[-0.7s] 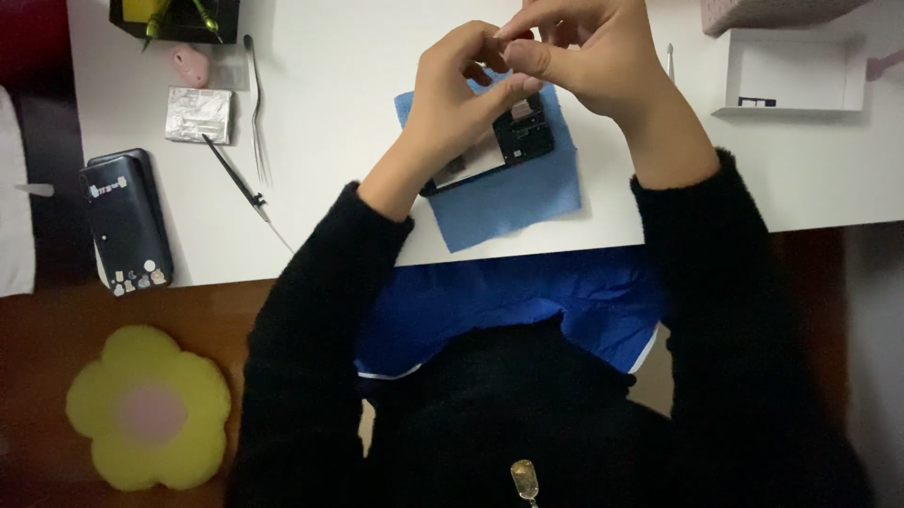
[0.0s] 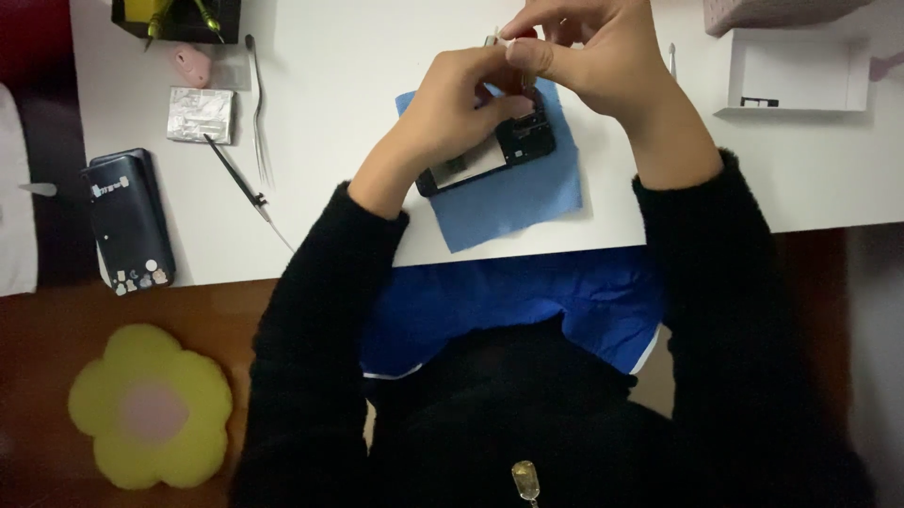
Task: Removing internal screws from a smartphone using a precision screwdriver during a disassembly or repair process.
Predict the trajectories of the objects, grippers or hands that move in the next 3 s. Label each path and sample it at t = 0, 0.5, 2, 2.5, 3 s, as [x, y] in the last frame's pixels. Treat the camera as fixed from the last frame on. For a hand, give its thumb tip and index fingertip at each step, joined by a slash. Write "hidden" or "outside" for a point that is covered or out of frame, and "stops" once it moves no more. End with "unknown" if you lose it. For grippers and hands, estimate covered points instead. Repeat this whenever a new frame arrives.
red precision screwdriver: [524, 76] [520, 75] hidden hidden [544, 56]
left hand: [524, 102]/[525, 90] [527, 100]/[514, 86] [519, 97]/[506, 96] [502, 102]/[513, 92] [502, 94]/[506, 88]

